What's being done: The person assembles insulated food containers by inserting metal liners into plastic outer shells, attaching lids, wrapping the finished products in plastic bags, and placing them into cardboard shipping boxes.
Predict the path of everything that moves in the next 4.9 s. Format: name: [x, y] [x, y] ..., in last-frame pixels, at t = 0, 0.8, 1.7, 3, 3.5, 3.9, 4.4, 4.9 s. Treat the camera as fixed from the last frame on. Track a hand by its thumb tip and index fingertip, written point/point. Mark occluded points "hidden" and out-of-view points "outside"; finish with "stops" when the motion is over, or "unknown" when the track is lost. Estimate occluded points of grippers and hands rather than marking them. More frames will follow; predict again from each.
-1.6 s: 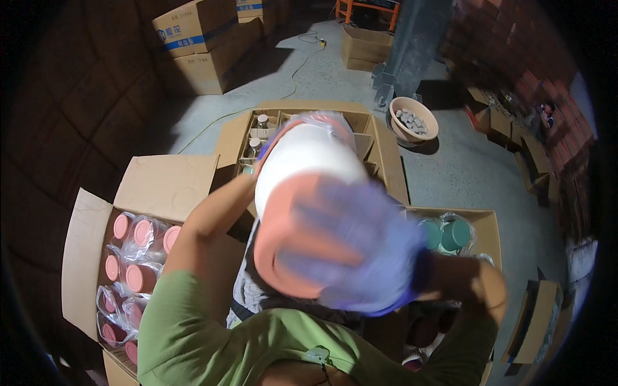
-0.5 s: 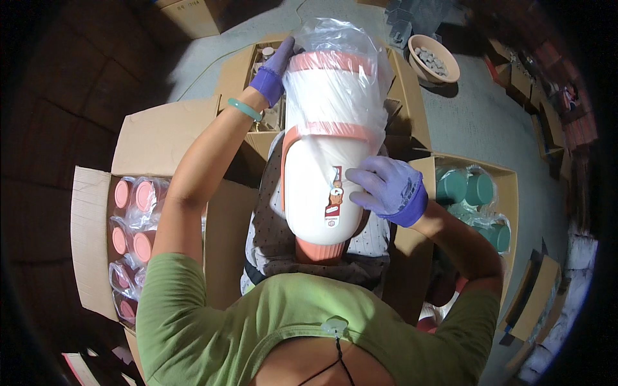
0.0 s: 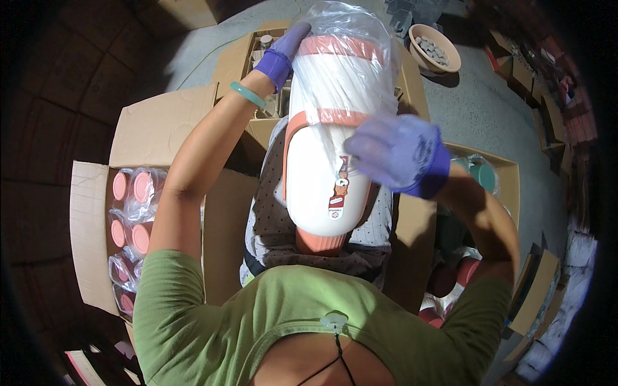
white and pink thermos shell: [333, 135] [335, 135] [340, 133] [335, 133] [341, 131] [340, 131] [340, 131] [345, 131]
clear plastic bag: [345, 69] [344, 71] [368, 70] [397, 96] [408, 66] [407, 66] [407, 67] hidden
pink screw-on base cap: [340, 46] [339, 47] [361, 48] [328, 47] [361, 56] [367, 58] [366, 56] [350, 49]
left hand: [305, 23]/[317, 33] [302, 27]/[310, 31] [326, 29]/[339, 40] [307, 24]/[332, 35] [312, 30]/[333, 33] [318, 28]/[341, 33] [316, 26]/[339, 31] [321, 27]/[338, 37]
right hand: [361, 166]/[358, 148] [359, 165]/[347, 158] [377, 168]/[367, 156] [379, 112]/[365, 76] [351, 190]/[333, 170] [355, 206]/[339, 162] [322, 251]/[305, 228] [385, 45]/[392, 28]

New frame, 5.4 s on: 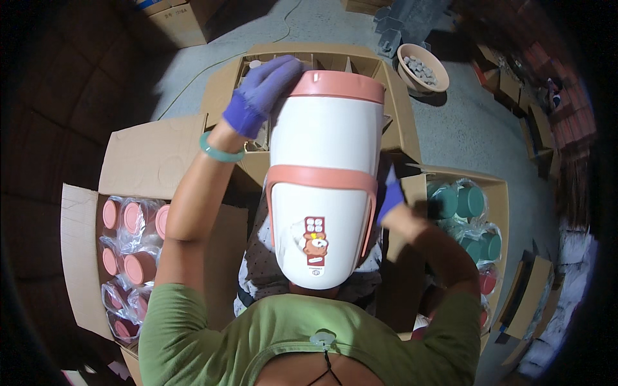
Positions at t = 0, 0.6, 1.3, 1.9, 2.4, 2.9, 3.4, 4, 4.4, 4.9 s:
white and pink thermos shell: [323, 181] [333, 192] [319, 179] [313, 162] [317, 152] [317, 152] [317, 152] [335, 171] [330, 169] [330, 169]
pink screw-on base cap: [336, 85] [337, 91] [341, 79] [331, 58] [263, 109] [259, 94] [259, 94] [267, 109] [275, 96] outside
shiny silver thermos liner: hidden [337, 90] [337, 90] [329, 100] [325, 105] [333, 61] [351, 55] [350, 96] [338, 100] [338, 100]
left hand: [293, 82]/[302, 72] [298, 78]/[321, 73] [291, 84]/[289, 46] [291, 93]/[294, 32] [246, 99]/[234, 89] [296, 57]/[325, 64] [298, 63]/[321, 56] [252, 106]/[240, 107] [251, 89]/[254, 89] outside/[256, 0]
right hand: [362, 183]/[346, 179] [368, 108]/[357, 86] [366, 70]/[339, 62] [359, 53]/[327, 49] [329, 110]/[334, 96] [350, 71]/[343, 27] [403, 43]/[378, 5] [361, 111]/[353, 98] [338, 64]/[328, 56] [324, 44]/[316, 7]

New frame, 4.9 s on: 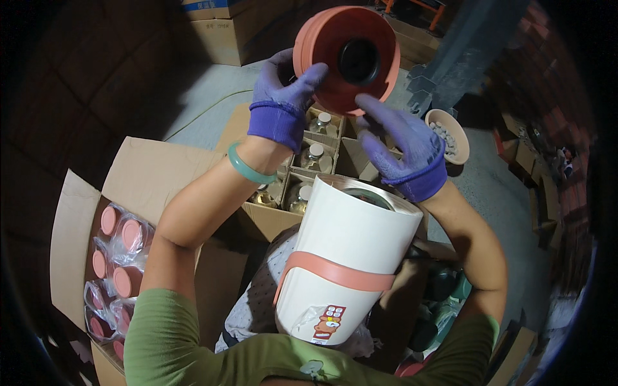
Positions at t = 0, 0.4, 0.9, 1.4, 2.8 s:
pink screw-on base cap: [348, 60] [395, 105] [386, 182] [385, 187] [381, 189]
left hand: [326, 66]/[306, 55] [355, 118]/[345, 72] [335, 146]/[358, 149] [344, 163]/[363, 164] [306, 126]/[346, 126]
right hand: [369, 133]/[371, 85] [443, 106]/[434, 81] [432, 195]/[408, 175] [417, 194]/[400, 177] [412, 182]/[400, 146]

